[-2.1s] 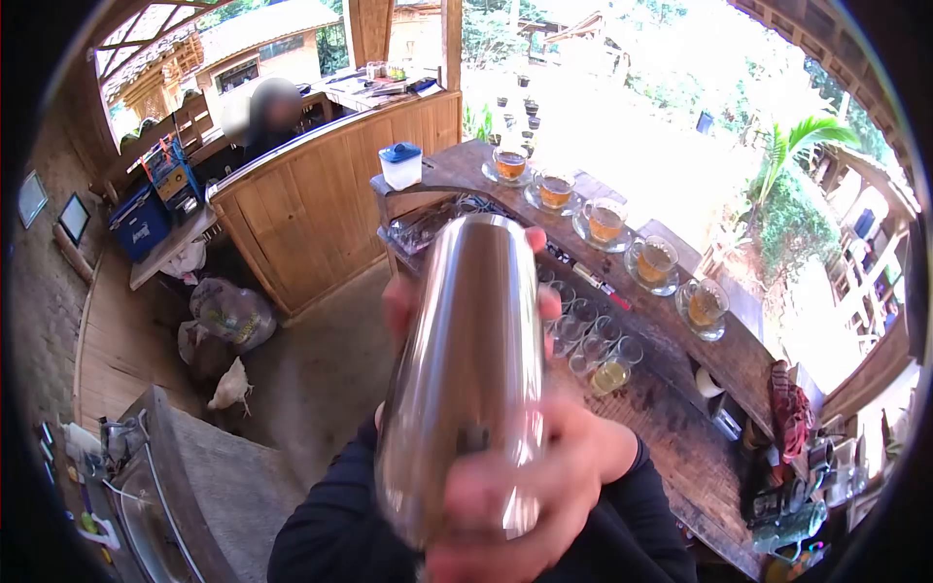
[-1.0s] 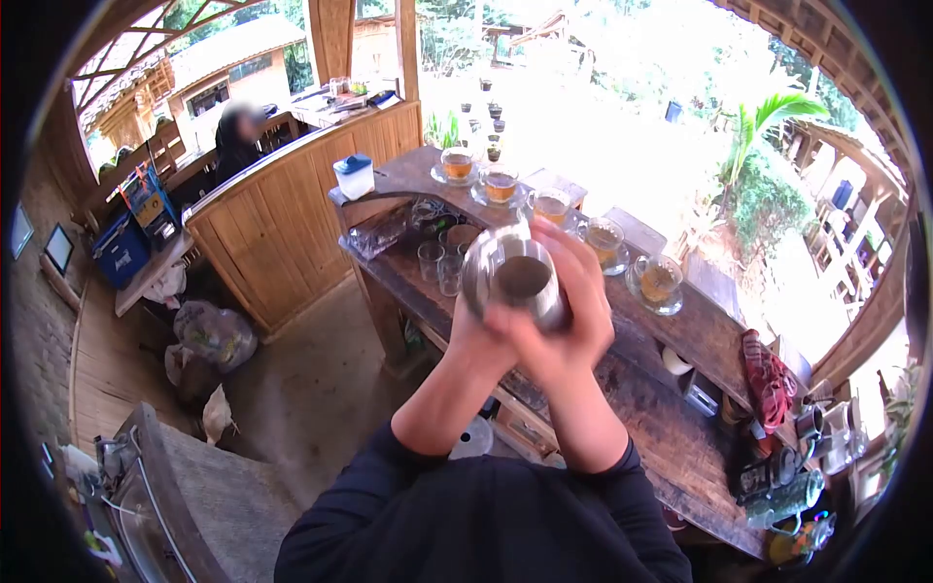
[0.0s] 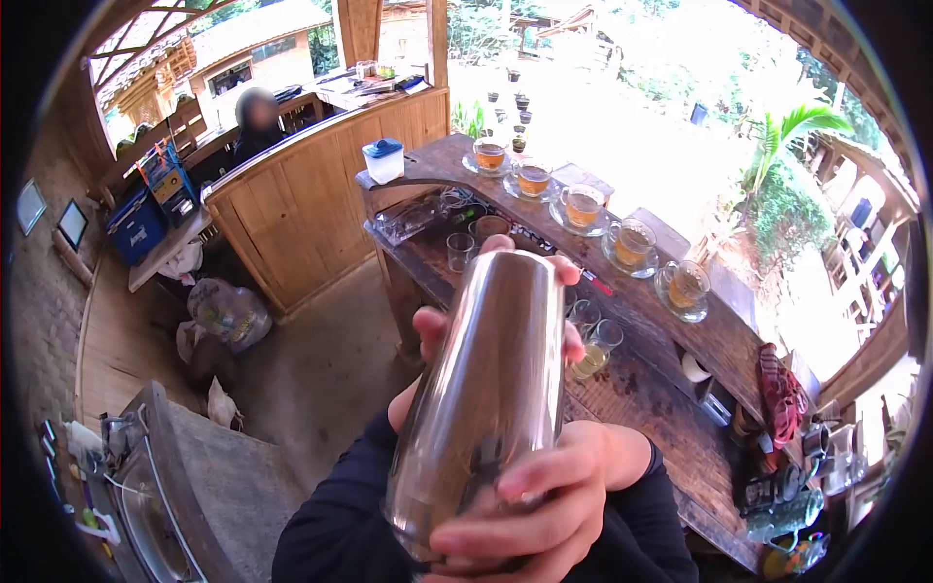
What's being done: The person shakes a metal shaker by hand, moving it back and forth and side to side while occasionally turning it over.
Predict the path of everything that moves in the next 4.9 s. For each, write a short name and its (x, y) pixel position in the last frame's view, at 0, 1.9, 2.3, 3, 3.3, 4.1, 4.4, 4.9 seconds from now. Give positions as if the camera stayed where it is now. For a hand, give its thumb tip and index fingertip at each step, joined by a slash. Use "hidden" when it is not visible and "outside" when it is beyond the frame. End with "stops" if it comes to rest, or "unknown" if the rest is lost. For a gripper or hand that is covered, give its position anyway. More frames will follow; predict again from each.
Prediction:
stainless steel cocktail shaker: (481, 408) (480, 322) (510, 287) (511, 301) (503, 331) (511, 324) (513, 314) (480, 344)
left hand: (401, 314)/(516, 243) (478, 244)/(550, 262) (478, 242)/(542, 246) (484, 225)/(570, 237) (472, 221)/(571, 230) (468, 213)/(572, 211) (492, 221)/(562, 234) (445, 227)/(545, 232)
right hand: (449, 497)/(443, 505) (468, 402)/(489, 352) (487, 345)/(510, 293) (487, 349)/(499, 325) (470, 402)/(471, 403) (489, 409)/(493, 408) (489, 330)/(507, 272) (432, 419)/(441, 414)

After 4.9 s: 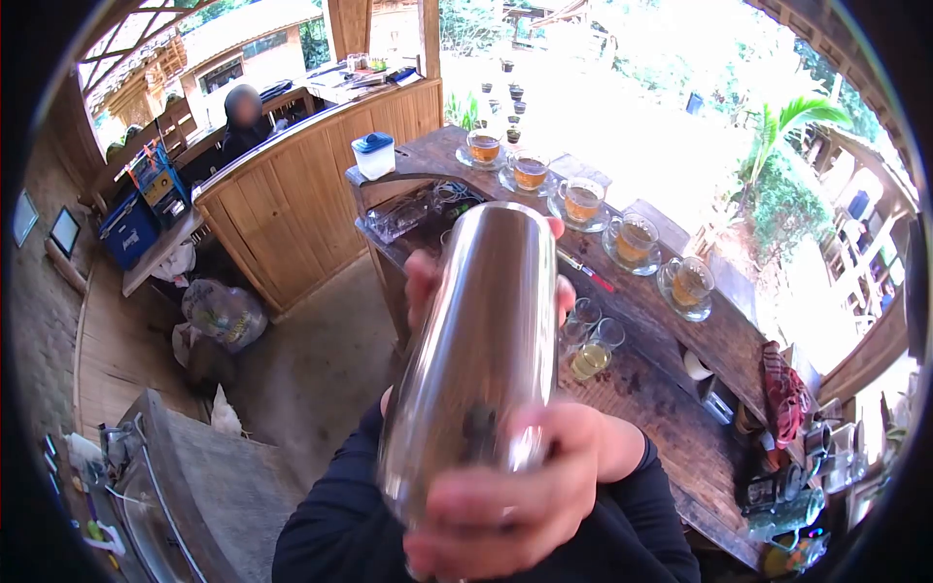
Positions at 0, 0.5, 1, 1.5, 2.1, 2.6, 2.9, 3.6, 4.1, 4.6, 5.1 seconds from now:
stainless steel cocktail shaker: (475, 379) (488, 362) (485, 350) (491, 276) (504, 355) (500, 390) (496, 350) (508, 291) (529, 304) (553, 399) (569, 433)
left hand: (434, 238)/(549, 242) (453, 238)/(556, 236) (443, 250)/(551, 244) (471, 252)/(518, 245) (479, 242)/(565, 247) (444, 241)/(555, 227) (456, 243)/(534, 233) (496, 233)/(571, 242) (496, 274)/(523, 240) (530, 255)/(608, 262) (476, 290)/(598, 274)
right hand: (424, 463)/(433, 464) (455, 422)/(454, 408) (462, 399)/(467, 339) (460, 336)/(483, 274) (485, 385)/(488, 351) (473, 472)/(486, 499) (472, 421)/(485, 405) (503, 364)/(513, 331) (513, 367)/(530, 326) (536, 489)/(557, 460) (521, 465)/(597, 424)

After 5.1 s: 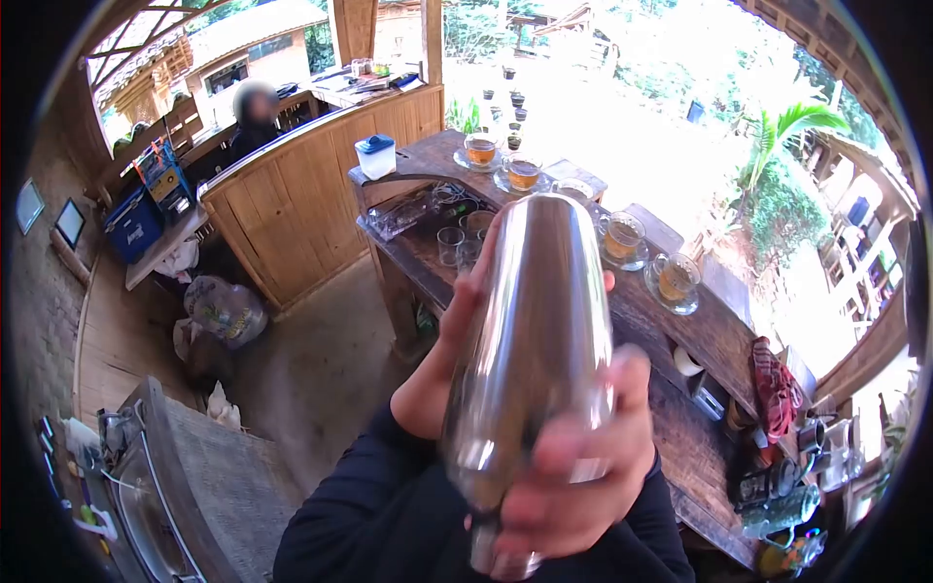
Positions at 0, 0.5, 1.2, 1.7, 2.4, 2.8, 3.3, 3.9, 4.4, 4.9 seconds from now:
stainless steel cocktail shaker: (532, 372) (469, 357) (488, 363) (511, 367) (555, 332) (534, 319) (478, 330) (524, 260) (516, 270) (487, 346)
left hand: (456, 254)/(561, 242) (427, 244)/(522, 236) (442, 233)/(530, 230) (443, 255)/(575, 229) (509, 223)/(572, 224) (501, 221)/(567, 215) (436, 198)/(540, 193) (471, 213)/(528, 209) (493, 215)/(541, 207) (439, 228)/(542, 224)
right hand: (489, 398)/(539, 332) (432, 411)/(437, 399) (453, 451)/(454, 378) (473, 427)/(507, 477) (516, 336)/(565, 332) (495, 339)/(524, 318) (441, 389)/(452, 383) (508, 308)/(531, 256) (482, 272)/(522, 219) (468, 367)/(464, 358)

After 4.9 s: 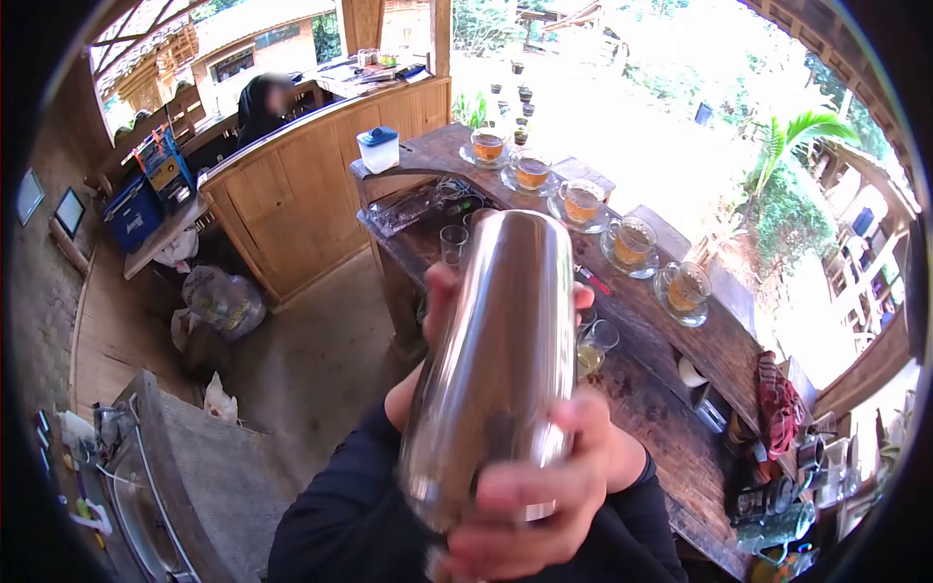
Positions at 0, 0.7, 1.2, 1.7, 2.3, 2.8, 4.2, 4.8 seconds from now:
stainless steel cocktail shaker: (493, 382) (482, 288) (482, 402) (495, 383) (491, 271) (485, 288) (463, 387) (465, 297)
left hand: (442, 240)/(558, 239) (456, 233)/(546, 228) (466, 238)/(571, 244) (461, 221)/(547, 222) (473, 240)/(530, 240) (438, 243)/(487, 222) (423, 249)/(503, 231) (457, 271)/(516, 261)
right hand: (471, 406)/(466, 404) (463, 334)/(482, 270) (441, 440)/(422, 443) (463, 444)/(470, 446) (465, 319)/(494, 254) (465, 341)/(488, 277) (413, 407)/(420, 411) (451, 362)/(460, 323)

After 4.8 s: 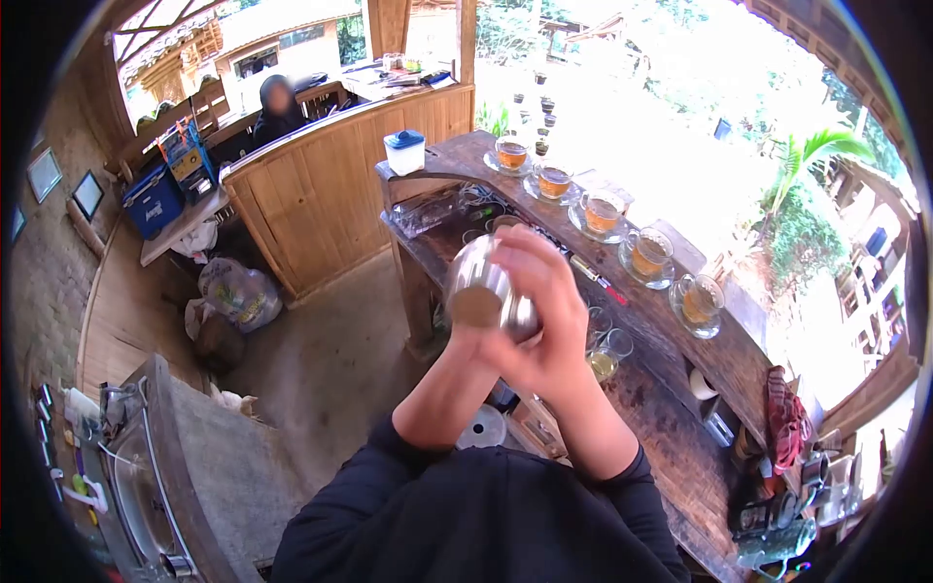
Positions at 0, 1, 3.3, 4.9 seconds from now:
stainless steel cocktail shaker: (494, 290) (578, 309) (540, 395) (563, 356)
left hand: (485, 267)/(540, 261) (552, 257)/(599, 256) (482, 245)/(594, 250) (522, 269)/(582, 274)
right hand: (481, 348)/(492, 310) (563, 337)/(612, 272) (489, 473)/(501, 518) (537, 410)/(600, 370)

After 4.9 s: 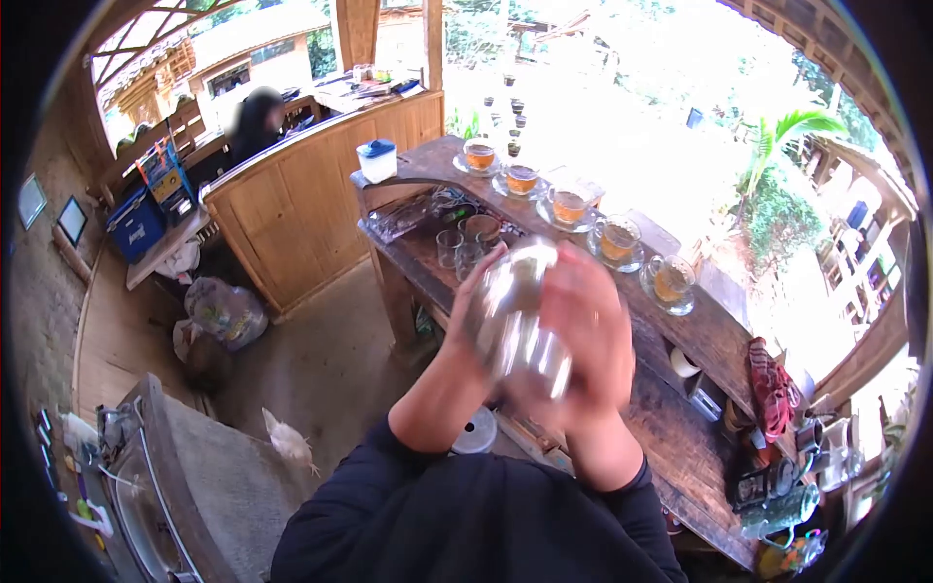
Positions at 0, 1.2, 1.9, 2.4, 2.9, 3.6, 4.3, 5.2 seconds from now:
stainless steel cocktail shaker: (522, 321) (880, 423) hidden (870, 471) (891, 395) (812, 452) (700, 303) (448, 300)
left hand: (484, 252)/(539, 252) (876, 406)/(884, 388) unknown

